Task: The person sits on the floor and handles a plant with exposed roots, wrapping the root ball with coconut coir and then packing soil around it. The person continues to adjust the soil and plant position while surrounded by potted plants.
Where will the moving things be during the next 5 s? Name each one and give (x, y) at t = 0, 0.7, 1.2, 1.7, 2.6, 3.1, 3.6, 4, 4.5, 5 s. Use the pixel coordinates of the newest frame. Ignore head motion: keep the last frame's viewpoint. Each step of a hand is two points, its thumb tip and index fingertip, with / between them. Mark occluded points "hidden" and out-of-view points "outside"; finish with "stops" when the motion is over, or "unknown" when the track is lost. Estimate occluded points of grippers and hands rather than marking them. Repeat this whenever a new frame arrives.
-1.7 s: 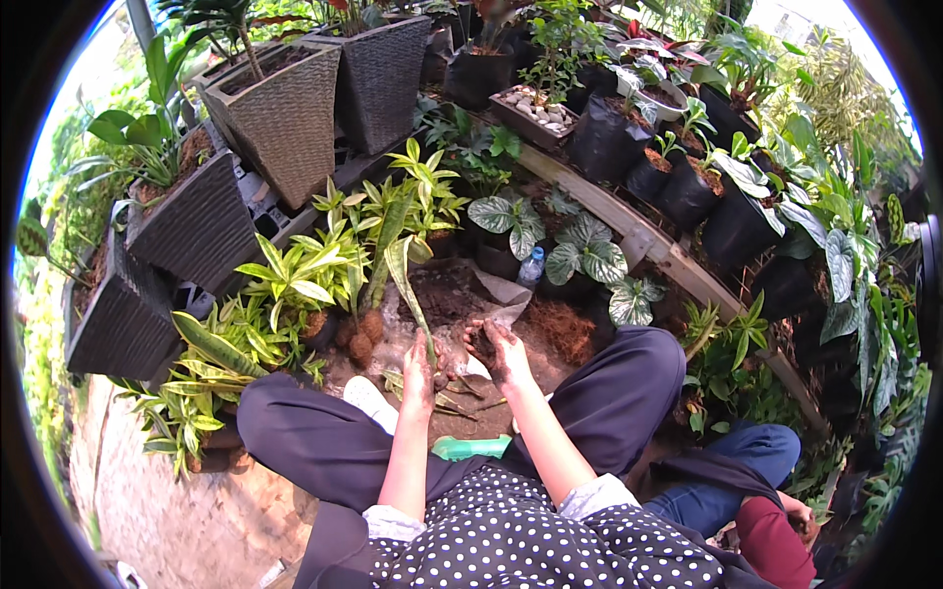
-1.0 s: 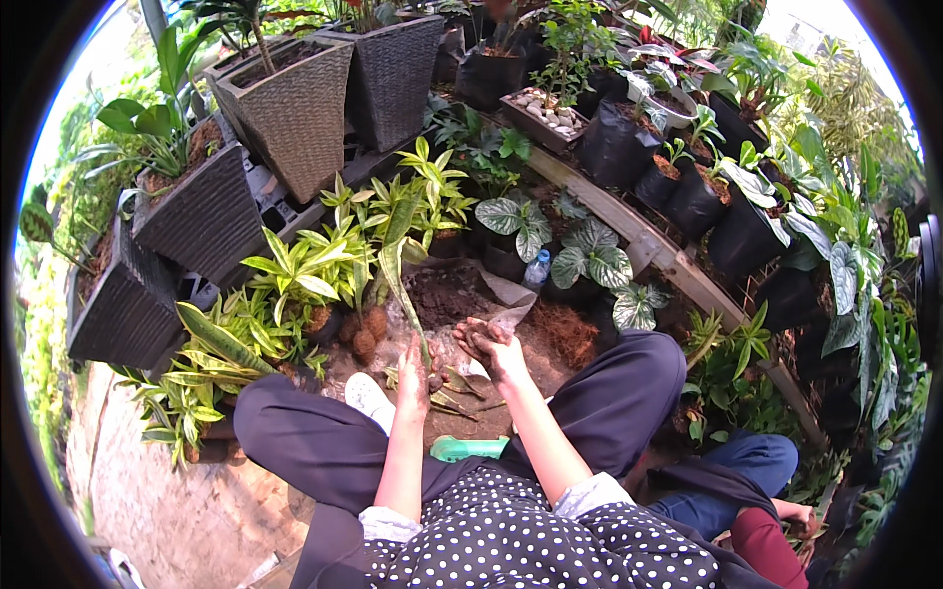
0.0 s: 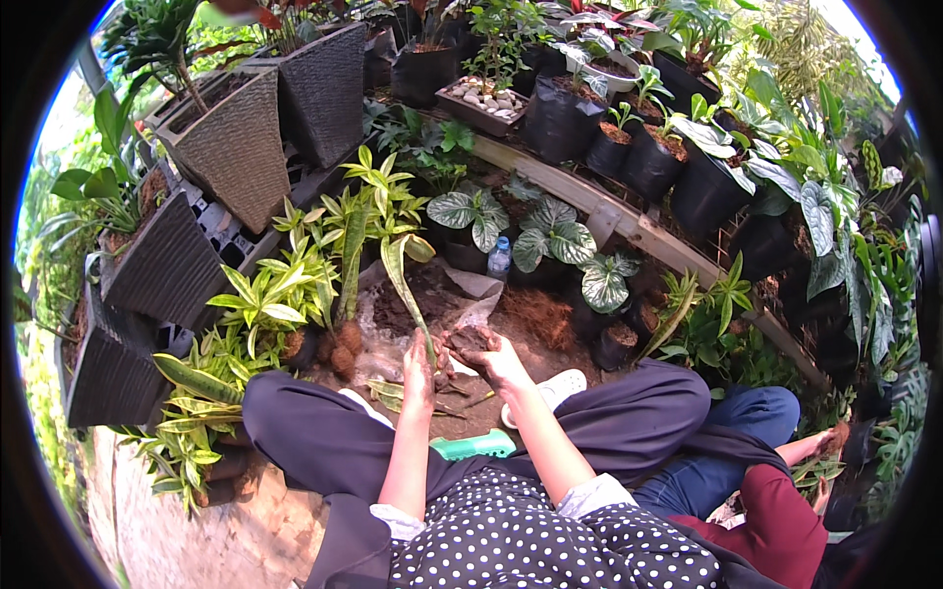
snake plant leaf cutting: (404, 289) (392, 293) (378, 302) (377, 301) (383, 292) (383, 300) (385, 301) (388, 317) (407, 306) (400, 307)
left hand: (417, 329)/(436, 350) (406, 331)/(427, 351) (395, 338)/(416, 355) (395, 337)/(414, 355) (401, 333)/(422, 352) (398, 335)/(420, 352) (398, 338)/(422, 352) (401, 336)/(424, 337) (408, 335)/(430, 339) (421, 336)/(440, 331)
right hand: (463, 355)/(459, 325) (467, 347)/(457, 324) (462, 335)/(450, 329) (457, 338)/(452, 329) (466, 331)/(450, 326) (460, 339)/(452, 336) (459, 345)/(460, 331) (473, 335)/(474, 310) (455, 345)/(461, 322) (457, 342)/(452, 324)

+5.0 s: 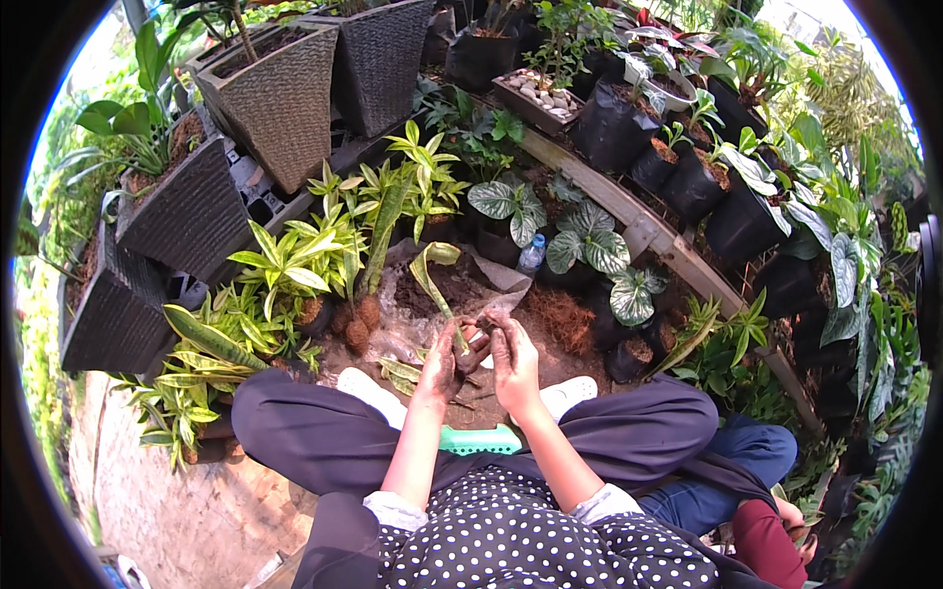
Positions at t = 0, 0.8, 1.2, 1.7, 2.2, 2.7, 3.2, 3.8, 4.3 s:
snake plant leaf cutting: (433, 290) (419, 280) (417, 280) (424, 282) (440, 302) (426, 290) (435, 284) (442, 277) (444, 261)
dark soil ball: (494, 339) (462, 331) (457, 336) (458, 347) (458, 361) (468, 345) (464, 357) (466, 353) (466, 350)
left hand: (451, 322)/(471, 320) (441, 301)/(464, 296) (433, 304)/(466, 297) (439, 311)/(467, 309) (443, 324)/(468, 322) (453, 299)/(481, 298) (447, 311)/(471, 308) (450, 306)/(480, 304) (455, 291)/(484, 283)
right hand: (492, 335)/(489, 316) (470, 338)/(474, 293) (465, 350)/(459, 307) (458, 360)/(456, 325) (449, 358)/(441, 332) (463, 349)/(473, 312) (459, 345)/(451, 320) (457, 345)/(450, 325) (453, 340)/(445, 315)

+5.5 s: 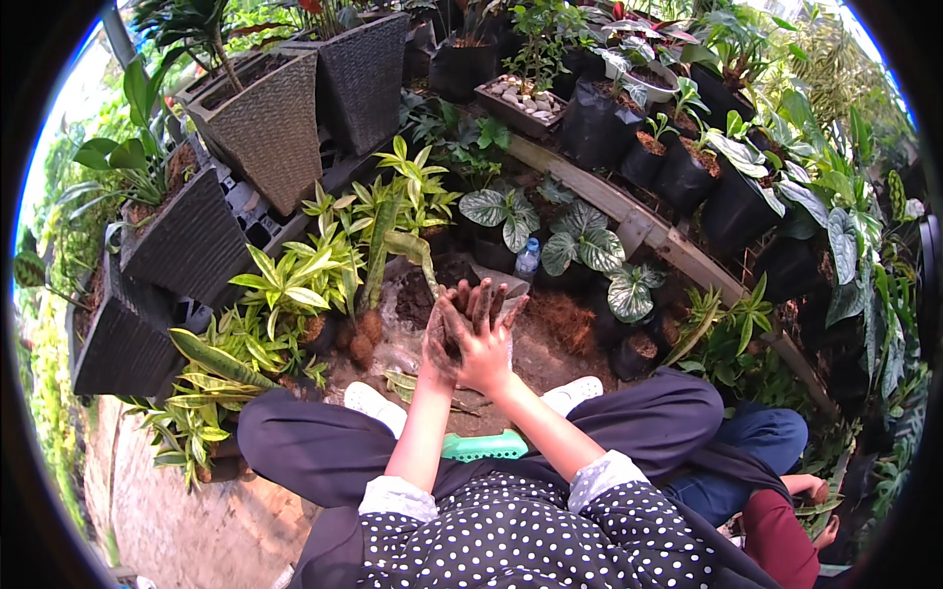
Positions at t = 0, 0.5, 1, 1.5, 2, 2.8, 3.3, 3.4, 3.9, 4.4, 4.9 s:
snake plant leaf cutting: (427, 267) (441, 276) (446, 284) (437, 290) (427, 294) (412, 263) (417, 251) (420, 246) (426, 243) (434, 223) (442, 223)
dark soil ball: (457, 337) (460, 337) (459, 344) (454, 357) (458, 356) (489, 351) (491, 359) (490, 360) (492, 363) stops
left hand: (424, 293)/(466, 279) (438, 291)/(475, 279) (443, 310)/(460, 297) (438, 322)/(459, 311) (445, 324)/(467, 310) (468, 309)/(482, 297) (479, 308)/(486, 313) (480, 308)/(486, 312) (484, 308)/(491, 315) (497, 312)/(499, 321) (493, 310)/(498, 319)
right hand: (436, 340)/(442, 299) (456, 322)/(468, 282) (452, 332)/(450, 298) (438, 345)/(430, 323) (444, 346)/(434, 317) (482, 337)/(479, 329) (473, 347)/(471, 343) (474, 348)/(470, 346) (494, 334)/(473, 348) (494, 338)/(480, 346) (493, 340)/(478, 338)

